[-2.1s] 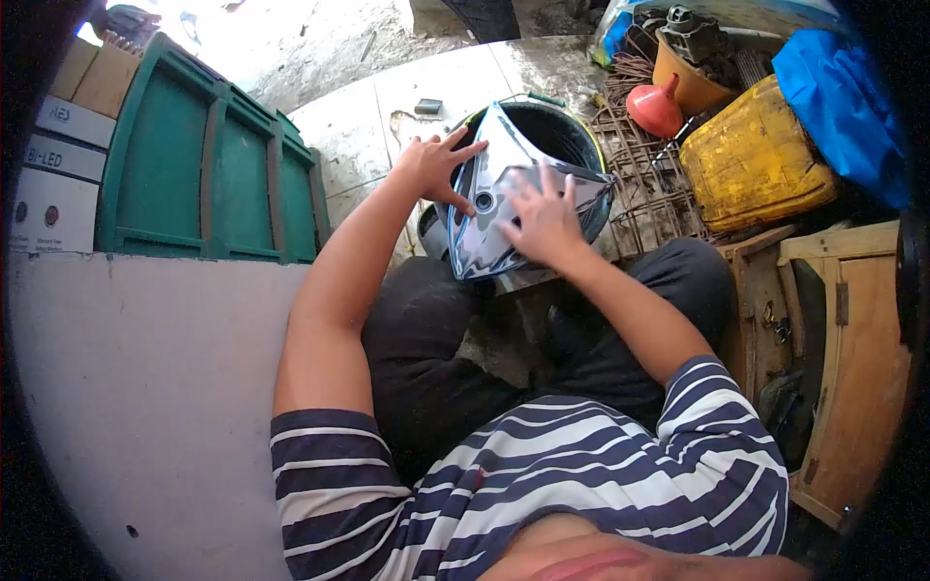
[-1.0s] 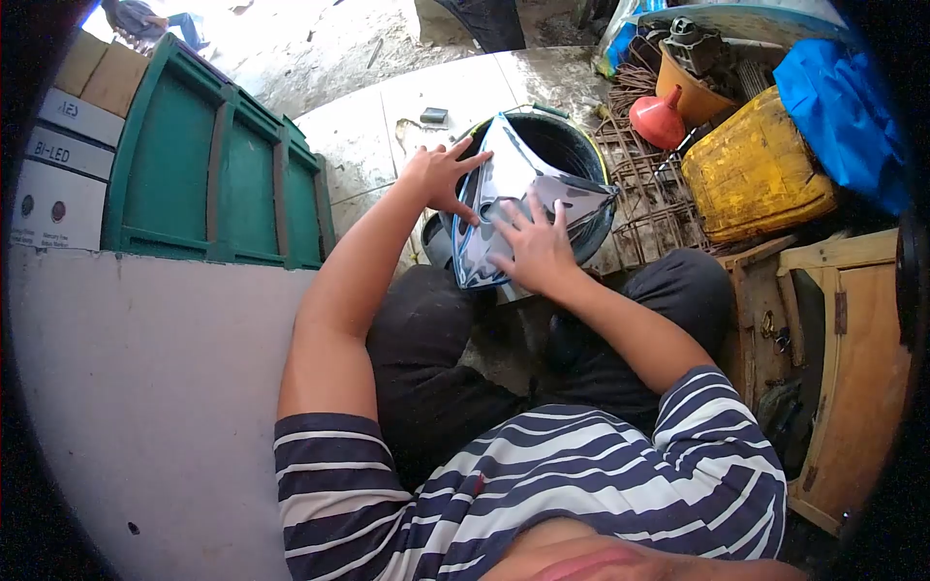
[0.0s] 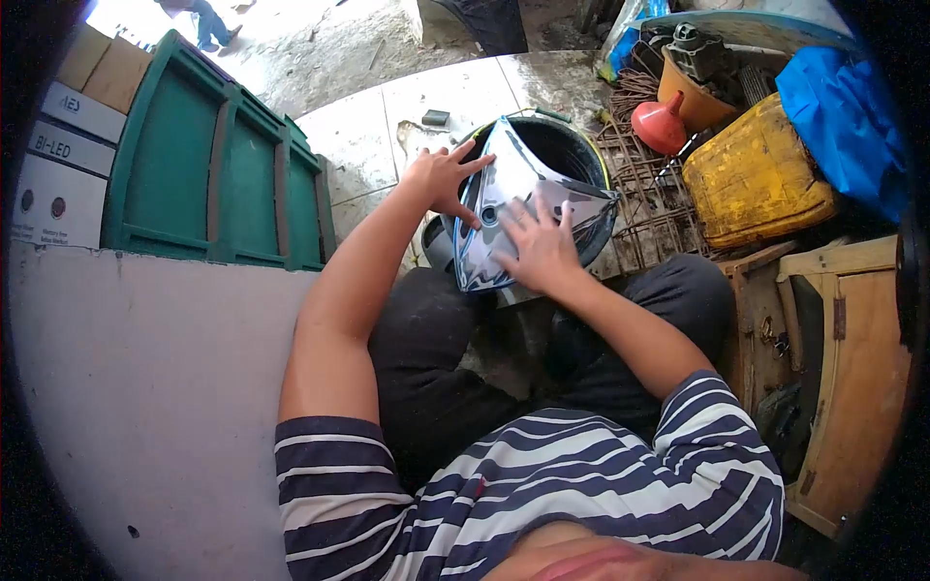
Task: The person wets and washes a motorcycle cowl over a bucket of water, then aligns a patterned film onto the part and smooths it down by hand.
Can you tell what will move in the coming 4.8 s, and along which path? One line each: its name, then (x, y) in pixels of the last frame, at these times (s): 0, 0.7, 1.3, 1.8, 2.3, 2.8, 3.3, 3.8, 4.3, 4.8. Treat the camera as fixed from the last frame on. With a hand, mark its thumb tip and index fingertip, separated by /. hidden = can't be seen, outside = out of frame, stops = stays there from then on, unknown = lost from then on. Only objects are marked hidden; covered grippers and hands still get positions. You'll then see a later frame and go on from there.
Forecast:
small grey sandpaper piece: (509, 214) (502, 219) (513, 207) (502, 214) (514, 204) (513, 206) (505, 218) (519, 197) (507, 218) (521, 196)
right hand: (502, 246)/(509, 206) (498, 256)/(503, 216) (502, 247)/(510, 207) (497, 250)/(502, 210) (503, 240)/(512, 203) (502, 240)/(511, 206) (508, 245)/(502, 219) (522, 224)/(519, 208) (516, 235)/(511, 217) (524, 219)/(514, 210)

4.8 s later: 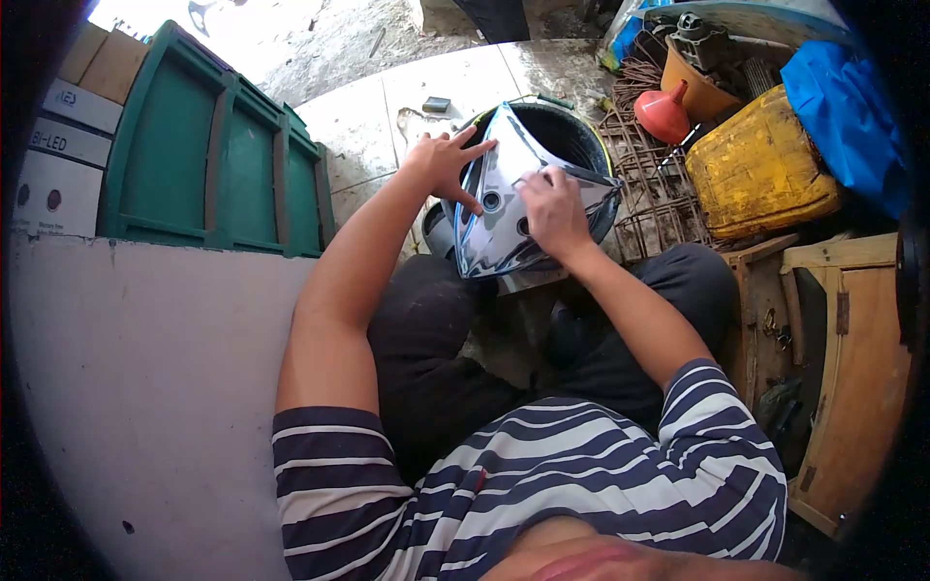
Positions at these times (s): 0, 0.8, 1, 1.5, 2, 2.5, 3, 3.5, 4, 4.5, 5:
small grey sandpaper piece: (523, 182) (501, 212) (523, 185) (493, 217) (519, 191) (492, 216) (512, 193) (496, 215) (506, 205) (498, 214) (498, 216)
right hand: (526, 205)/(516, 196) (514, 219)/(501, 214) (526, 201)/(514, 194) (510, 223)/(498, 216) (522, 205)/(515, 201) (506, 226)/(497, 220) (521, 210)/(506, 203) (515, 216)/(503, 211) stops

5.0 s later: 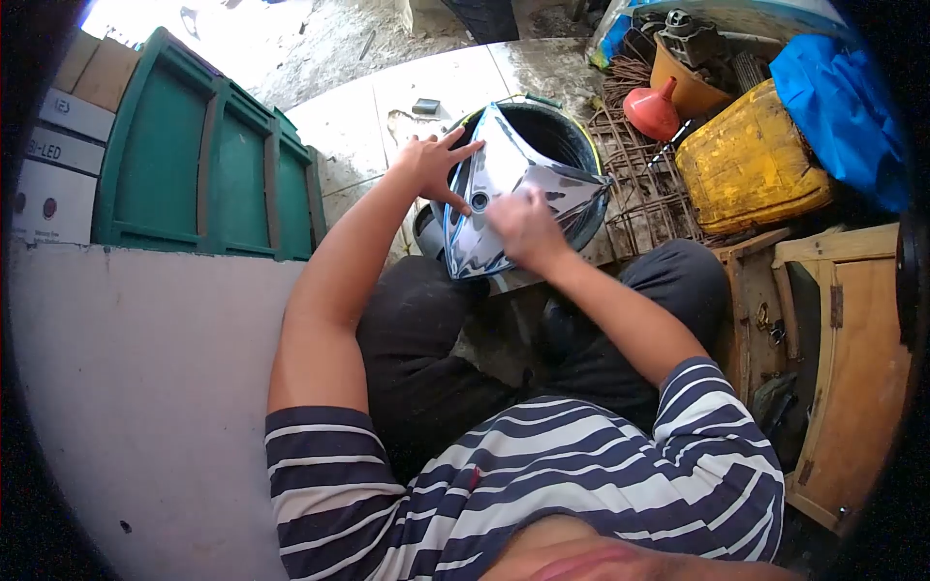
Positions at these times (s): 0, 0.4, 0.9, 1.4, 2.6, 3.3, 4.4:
small grey sandpaper piece: (487, 216) (481, 219) (499, 195) (502, 192) (476, 227) (480, 223) (481, 216)
right hand: (502, 222)/(493, 216) (494, 234)/(481, 232) (508, 207)/(500, 201) (508, 208)/(500, 203) (485, 247)/(477, 241) (494, 238)/(485, 231) (497, 224)/(487, 221)

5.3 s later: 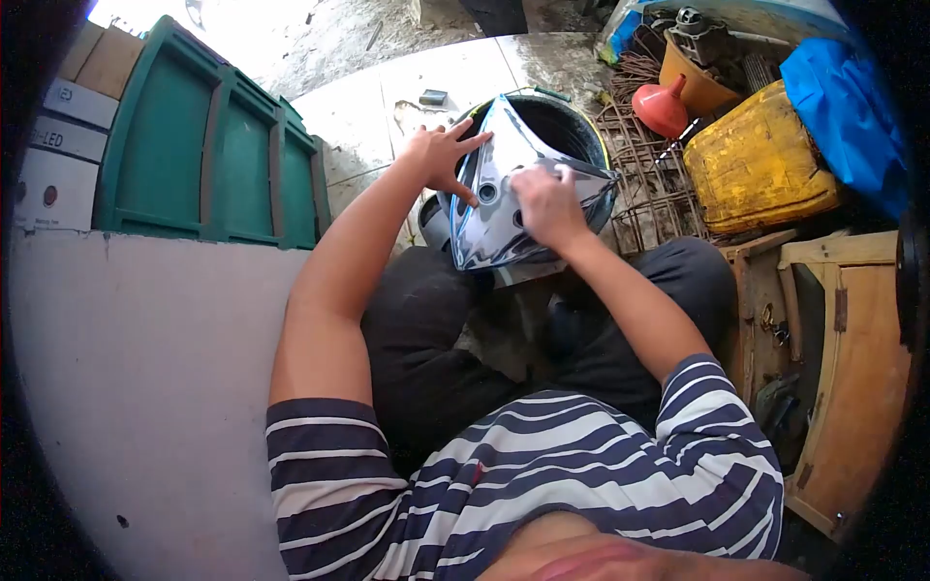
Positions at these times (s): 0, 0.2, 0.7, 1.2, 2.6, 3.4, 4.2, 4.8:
white and grey motorcycle cowl: (513, 183) (512, 183) (513, 183) (513, 184) (513, 192) (523, 190) (486, 181) (511, 195)
small grey sandpaper piece: (510, 182) (486, 212) (508, 184) (486, 217) (481, 185) (566, 124) hidden hidden
left hand: (469, 209)/(490, 134) (468, 208)/(490, 132) (470, 207)/(491, 132) (469, 208)/(490, 133) (467, 208)/(484, 134) (495, 201)/(496, 145) (488, 146)/(472, 127) (479, 154)/(457, 137)
right hand: (521, 200)/(509, 195) (505, 217)/(494, 213) (522, 196)/(510, 192) (502, 221)/(491, 217) (500, 192)/(489, 182) (575, 126)/(568, 117) (552, 160)/(535, 152) (565, 193)/(571, 199)

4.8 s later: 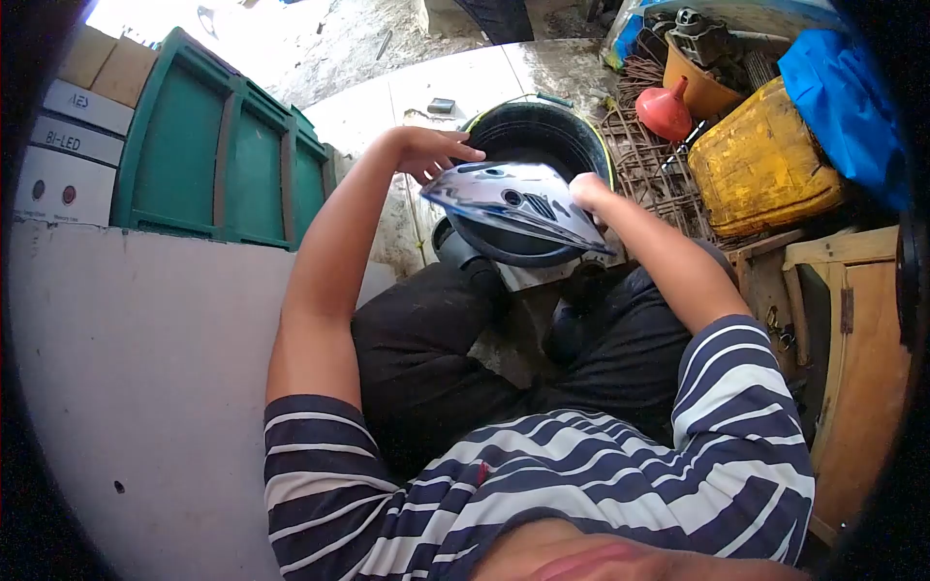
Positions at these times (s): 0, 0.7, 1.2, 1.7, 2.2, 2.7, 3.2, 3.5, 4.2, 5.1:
white and grey motorcycle cowl: (513, 200) (504, 212) (513, 223) (513, 222) (513, 221) (514, 219) (510, 220) (512, 220) (513, 220) (504, 235)
small grey sandpaper piece: hidden hidden (514, 183) (554, 171) (522, 152) (540, 157) (538, 171) (520, 146) (567, 179) hidden
left hand: (480, 161)/(460, 145) (460, 178)/(445, 157) (463, 197)/(451, 170) (465, 197)/(442, 178) (464, 199)/(450, 168) (462, 202)/(453, 175) (462, 197)/(455, 172) (462, 197)/(457, 169) (461, 199)/(455, 176) (451, 214)/(478, 177)
right hand: (568, 198)/(575, 204) (547, 179)/(546, 171) (501, 177)/(502, 186) (545, 161)/(543, 164) (525, 126)/(510, 139) (529, 134)/(525, 144) (536, 155)/(527, 160) (515, 119)/(505, 136) (557, 177)/(559, 169) (501, 221)/(513, 208)

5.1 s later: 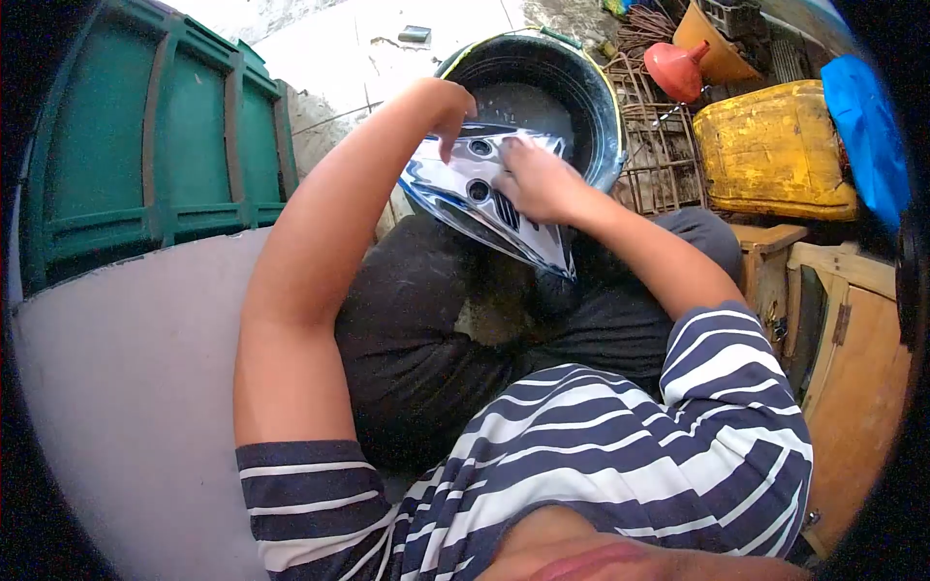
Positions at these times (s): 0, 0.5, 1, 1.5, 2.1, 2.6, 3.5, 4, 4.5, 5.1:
left hand: (433, 164)/(464, 119) (435, 174)/(470, 121) (432, 173)/(498, 114) (432, 174)/(495, 120) stops
right hand: (496, 176)/(507, 159) (517, 157)/(524, 146) (492, 190)/(496, 158) (510, 165)/(540, 129) (512, 145)/(546, 118) (496, 170)/(524, 123) (499, 163)/(531, 117) (507, 149)/(537, 109) (559, 151)/(558, 104) (552, 143)/(551, 107)

